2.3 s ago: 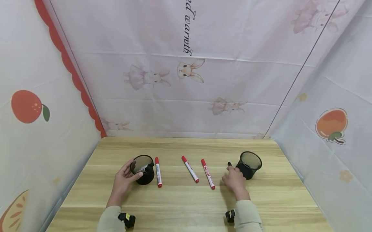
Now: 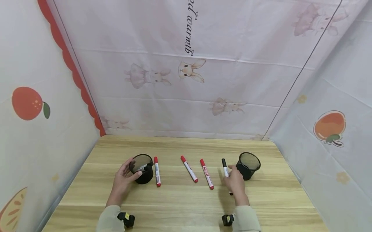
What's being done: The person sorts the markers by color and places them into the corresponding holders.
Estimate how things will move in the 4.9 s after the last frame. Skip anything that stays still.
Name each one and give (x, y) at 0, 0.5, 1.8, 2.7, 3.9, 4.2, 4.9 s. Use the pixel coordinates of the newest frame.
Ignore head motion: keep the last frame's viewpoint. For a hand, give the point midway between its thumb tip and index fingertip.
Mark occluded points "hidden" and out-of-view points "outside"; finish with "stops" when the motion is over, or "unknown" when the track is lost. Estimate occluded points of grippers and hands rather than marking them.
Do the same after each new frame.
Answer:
black-capped white marker: (227, 174) (220, 173) (204, 177) (189, 174) (171, 161) (168, 158) (159, 159)
right hand: (225, 171) (218, 170) (203, 174) (188, 172) (170, 161) (168, 158) (160, 159)

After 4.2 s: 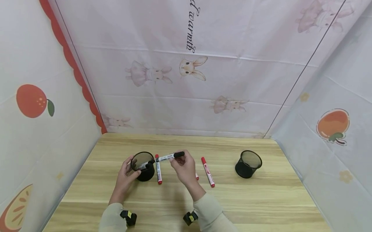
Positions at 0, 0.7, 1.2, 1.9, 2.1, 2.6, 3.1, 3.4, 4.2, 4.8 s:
black-capped white marker: (170, 157) (161, 158) (156, 158) (152, 159) (151, 160) (146, 165) stops
left hand: (134, 163) (133, 162) (133, 164) (133, 164) (133, 164) (134, 164) (133, 164) (133, 164) (132, 163) (128, 167)
right hand: (170, 157) (161, 157) (157, 157) (153, 157) (151, 157) (150, 159) (151, 160) (154, 162) (162, 164) (175, 166)

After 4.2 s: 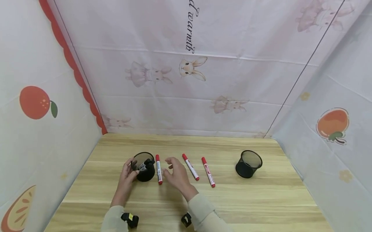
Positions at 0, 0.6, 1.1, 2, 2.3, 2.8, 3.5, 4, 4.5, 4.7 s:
left hand: (133, 163) (128, 167) (135, 173) (148, 177) (153, 178) (156, 178) (162, 176) (165, 175) (169, 174) (168, 174)
right hand: (162, 165) (175, 166) (190, 168) (212, 169) (220, 170) (234, 170) (253, 167) (253, 164) (251, 162) (249, 161)

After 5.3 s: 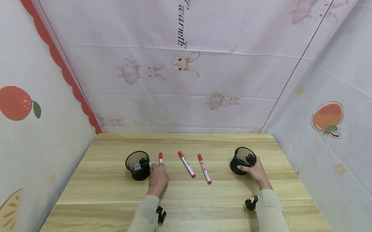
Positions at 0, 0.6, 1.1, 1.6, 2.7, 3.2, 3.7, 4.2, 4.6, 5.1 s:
red-capped white marker: (160, 163) (161, 162) (163, 164) (171, 164) (189, 158) (197, 158) (208, 156) (220, 153) (225, 154) (232, 155)
left hand: (162, 169) (162, 168) (163, 165) (168, 162) (186, 157) (194, 155) (204, 155) (216, 153) (221, 154) (227, 152)

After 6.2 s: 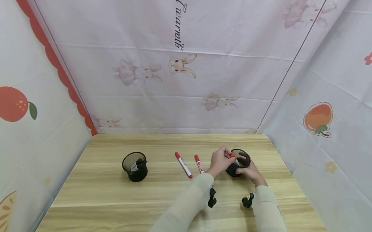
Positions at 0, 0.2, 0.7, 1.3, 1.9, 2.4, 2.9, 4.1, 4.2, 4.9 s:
red-capped white marker: (201, 168) (201, 168) (201, 168) (201, 168) (201, 168) (203, 171) (201, 170) (208, 161) (208, 160) (217, 158)
left hand: (230, 156) (229, 156) (229, 163) (216, 163) (204, 163) (201, 163) (199, 167) (204, 153) (204, 153) (212, 152)

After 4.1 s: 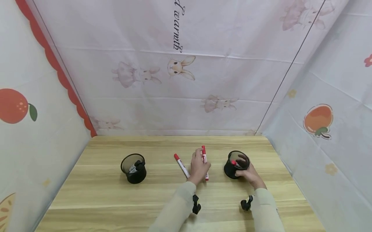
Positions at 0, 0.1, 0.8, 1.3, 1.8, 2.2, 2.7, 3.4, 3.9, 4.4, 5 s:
red-capped white marker: (205, 162) (206, 162) (215, 159) (220, 157) (222, 154) (225, 154) (229, 157) (232, 160) (236, 163) stops
left hand: (203, 155) (202, 155) (211, 153) (215, 153) (217, 151) (218, 150) (223, 156) (227, 158) (226, 158) (225, 159) (218, 162)

